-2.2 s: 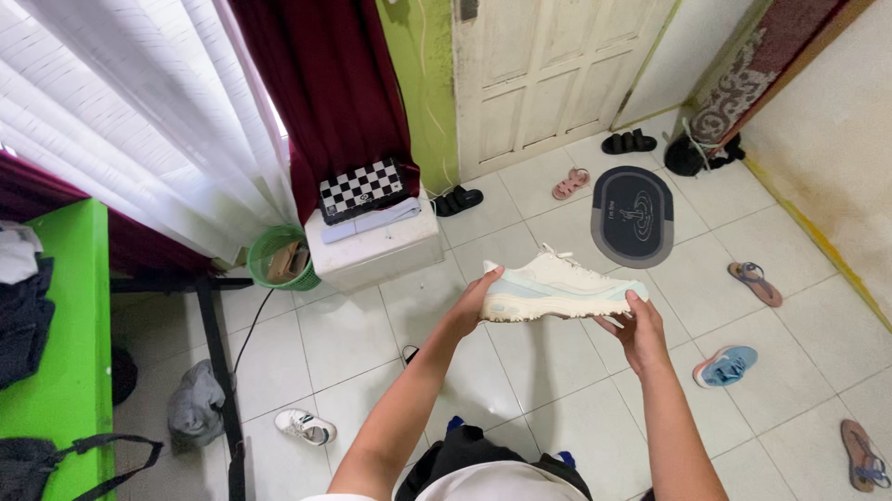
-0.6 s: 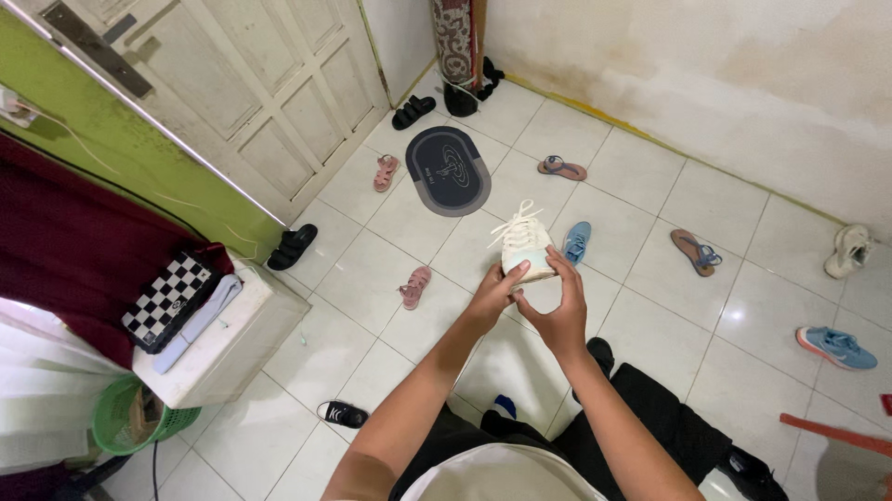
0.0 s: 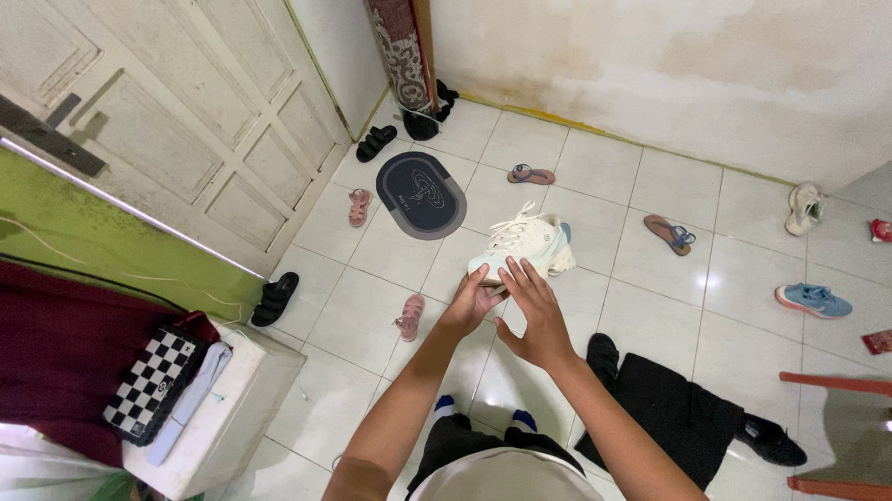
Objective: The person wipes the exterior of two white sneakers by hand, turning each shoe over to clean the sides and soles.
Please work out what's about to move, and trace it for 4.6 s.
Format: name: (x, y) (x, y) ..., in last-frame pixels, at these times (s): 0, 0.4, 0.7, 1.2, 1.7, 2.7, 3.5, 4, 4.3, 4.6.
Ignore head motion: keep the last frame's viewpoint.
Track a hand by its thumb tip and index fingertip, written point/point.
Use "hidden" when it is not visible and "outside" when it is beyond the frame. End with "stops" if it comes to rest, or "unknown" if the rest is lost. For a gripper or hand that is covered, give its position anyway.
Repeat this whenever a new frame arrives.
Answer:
white sneaker with pale blue trim: (523, 249) (526, 247) (524, 250) (550, 264) (592, 263) (644, 284) (652, 263) (607, 223) (599, 197) (601, 191)
left hand: (483, 266)/(498, 259) (461, 256)/(493, 252) (452, 247)/(492, 248) (472, 249)/(516, 259) (517, 254)/(556, 259) (600, 254)/(620, 268) (647, 272)/(646, 254) (599, 223)/(606, 224) (593, 203)/(598, 197) (587, 199)/(596, 194)
right hand: (498, 321)/(498, 270) (486, 300)/(487, 260) (543, 285)/(556, 250) (540, 300)/(580, 265) (575, 306)/(594, 270) (663, 328)/(674, 317) (668, 316)/(741, 310) (637, 282)/(683, 256) (611, 244)/(655, 220) (576, 228)/(606, 197)

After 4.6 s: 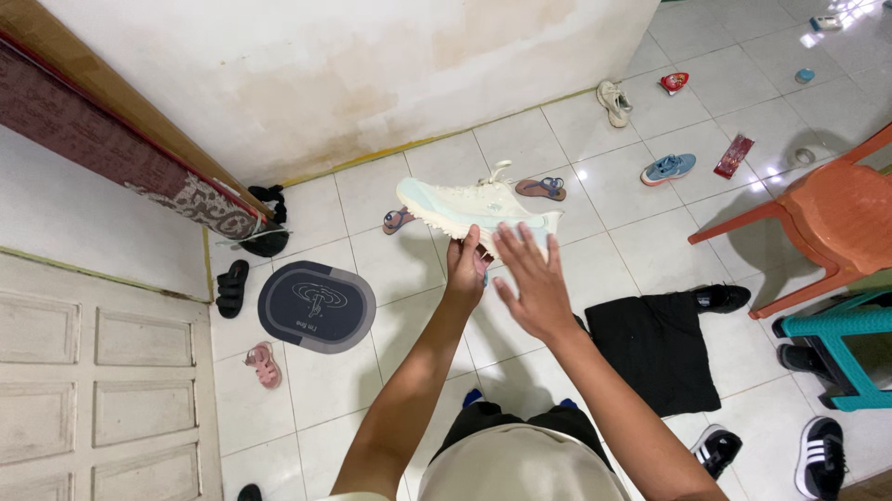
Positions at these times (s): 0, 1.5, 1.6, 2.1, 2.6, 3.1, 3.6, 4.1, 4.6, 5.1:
white sneaker with pale blue trim: (477, 214) (572, 183) (582, 177) (625, 155) (644, 144) (624, 141) (597, 139) (589, 119) (573, 119) (589, 99)
left hand: (471, 231)/(473, 217) (553, 198)/(525, 194) (571, 197)/(546, 190) (593, 174)/(589, 176) (603, 162)/(591, 160) (566, 141)/(571, 147) (538, 129)/(547, 140) (526, 116)/(540, 128) (524, 111)/(530, 124) (536, 94)/(548, 101)
right hand: (490, 278)/(493, 231) (577, 220)/(612, 184) (587, 215)/(627, 177) (613, 205)/(659, 154) (612, 216)/(629, 162) (610, 187)/(620, 146) (631, 139)/(669, 101) (535, 162)/(540, 127) (577, 104)/(611, 63) (593, 103)/(610, 65)

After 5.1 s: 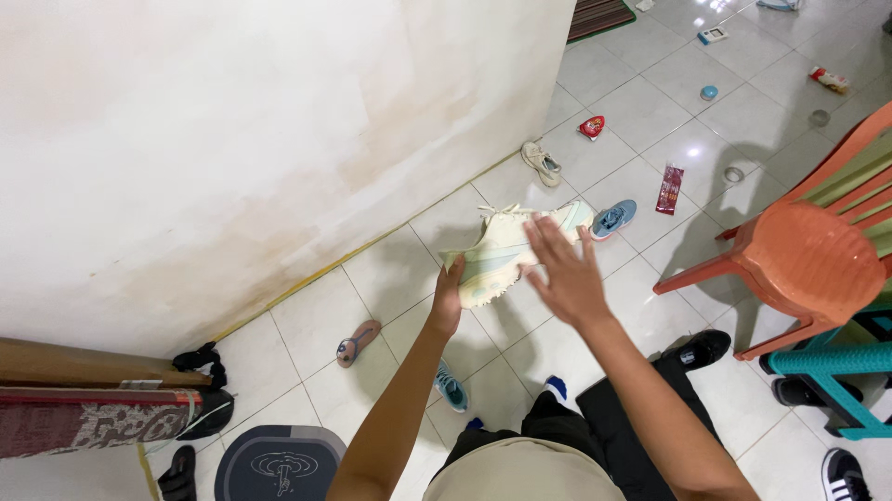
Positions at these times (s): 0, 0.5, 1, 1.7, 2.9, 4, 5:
white sneaker with pale blue trim: (516, 246) (561, 218) (590, 204) (608, 202) (557, 142) (603, 114) (633, 106)
left hand: (457, 258)/(472, 250) (510, 228)/(516, 224) (538, 214)/(536, 217) (537, 191)/(550, 208) (535, 137)/(562, 158) (585, 120)/(586, 126) (564, 126)/(551, 125)
right hand: (522, 269)/(529, 224) (559, 251)/(578, 199) (658, 182)/(662, 155) (674, 179)/(658, 179) (574, 153)/(558, 129) (609, 163)/(624, 104) (685, 88)/(691, 63)

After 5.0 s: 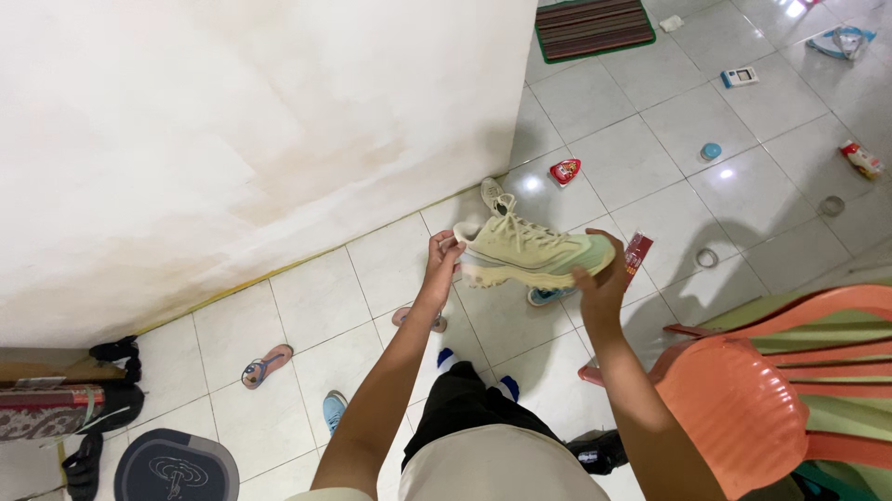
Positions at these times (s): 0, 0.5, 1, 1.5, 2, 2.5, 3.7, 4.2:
white sneaker with pale blue trim: (530, 252) (515, 234) (481, 206) (452, 189) (464, 186) (514, 197) (511, 198) (491, 203)
left hand: (460, 245)/(453, 233) (449, 240)/(470, 220) (438, 226)/(447, 201) (434, 215)/(427, 195) (453, 211)/(438, 197) (522, 209)/(493, 194) (520, 228)/(490, 214) (501, 231)/(473, 212)
right hand: (573, 267)/(591, 234) (599, 206)/(574, 198) (547, 166)/(560, 140) (446, 201)/(471, 164) (460, 248)/(479, 186) (512, 247)/(533, 194) (519, 248)/(536, 199) (499, 256)/(516, 211)

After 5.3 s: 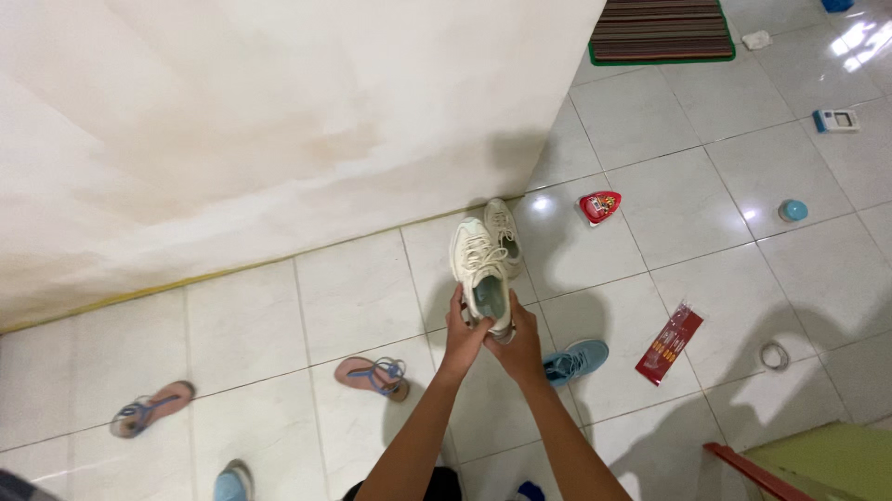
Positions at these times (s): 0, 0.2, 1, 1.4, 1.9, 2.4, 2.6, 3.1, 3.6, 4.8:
white sneaker with pale blue trim: (481, 274) (477, 285) (478, 276) (478, 262) (478, 249) (477, 244) (477, 242) (476, 242) (477, 246) (478, 233)
left hand: (491, 320)/(461, 283) (488, 324)/(459, 292) (484, 297)/(465, 279) (481, 285)/(463, 267) (480, 274)/(462, 254) (479, 267)/(462, 248) (478, 267)/(462, 246) (482, 260)/(463, 254) (490, 266)/(468, 254) (497, 274)/(476, 253)
right hand: (483, 339)/(511, 290) (478, 336)/(496, 294) (479, 309)/(497, 283) (476, 299)/(496, 274) (480, 289)/(486, 269) (477, 283)/(482, 269) (479, 282)/(482, 270) (498, 279)/(511, 262) (526, 267)/(525, 257) (514, 277)/(525, 254)

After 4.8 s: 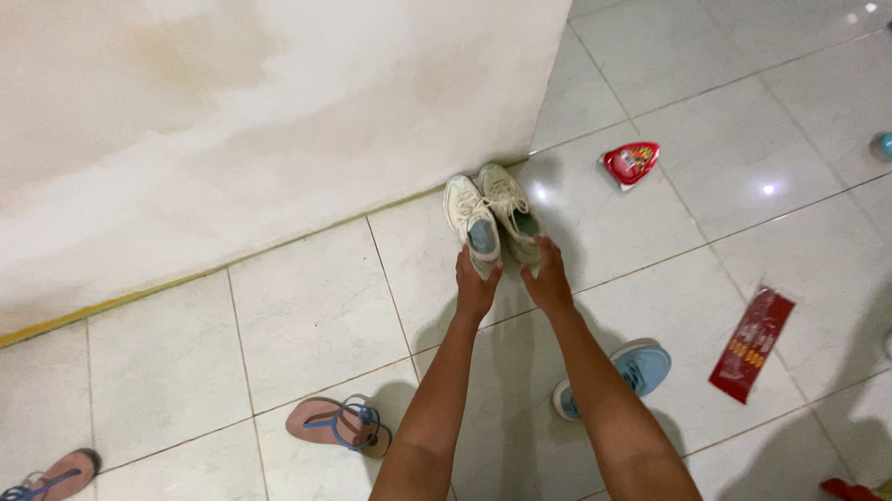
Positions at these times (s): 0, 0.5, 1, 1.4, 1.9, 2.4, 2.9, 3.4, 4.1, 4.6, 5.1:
left hand: (500, 266)/(470, 242) (472, 271)/(452, 249) (352, 227)/(354, 195) (108, 167)/(161, 137) outside outside outside unknown
right hand: (523, 268)/(536, 236) (510, 295)/(513, 280) (462, 243)/(465, 232) (329, 174)/(342, 164) (132, 123)/(152, 131) outside outside outside unknown

